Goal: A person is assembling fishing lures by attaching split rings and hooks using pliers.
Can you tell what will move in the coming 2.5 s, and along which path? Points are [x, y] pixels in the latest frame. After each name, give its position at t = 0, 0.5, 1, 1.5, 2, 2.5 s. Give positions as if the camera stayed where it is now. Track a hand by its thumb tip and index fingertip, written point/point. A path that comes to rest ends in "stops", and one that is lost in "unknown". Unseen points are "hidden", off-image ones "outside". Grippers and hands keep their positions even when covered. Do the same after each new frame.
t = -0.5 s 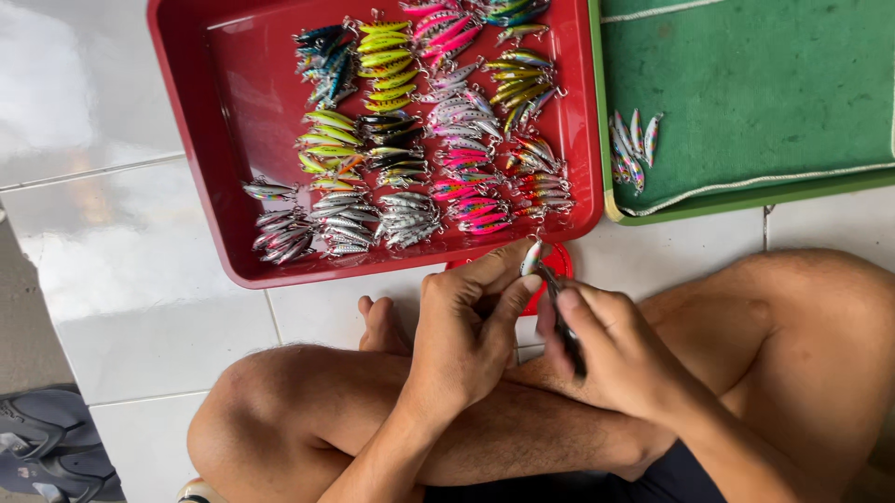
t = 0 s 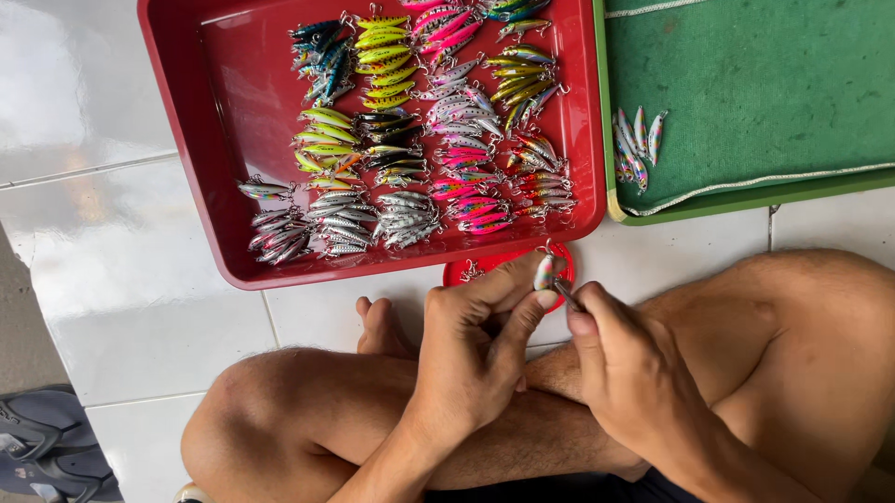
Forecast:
small white fishing lure: [544, 274] [546, 276] [531, 274] [528, 258] [536, 265] [313, 195]
black-handled split ring pliers: [573, 305] [574, 303] [566, 335] [576, 332] [571, 315] [566, 277]
left hand: [553, 299]/[567, 272] [551, 303]/[565, 282] [541, 306]/[547, 302] [539, 288]/[552, 271] [547, 296]/[559, 272] [294, 234]/[296, 219]
right hand: [580, 325]/[581, 343] [576, 326]/[575, 320] [571, 323]/[560, 353] [572, 301]/[552, 349] [582, 310]/[565, 352] [576, 301]/[554, 298]

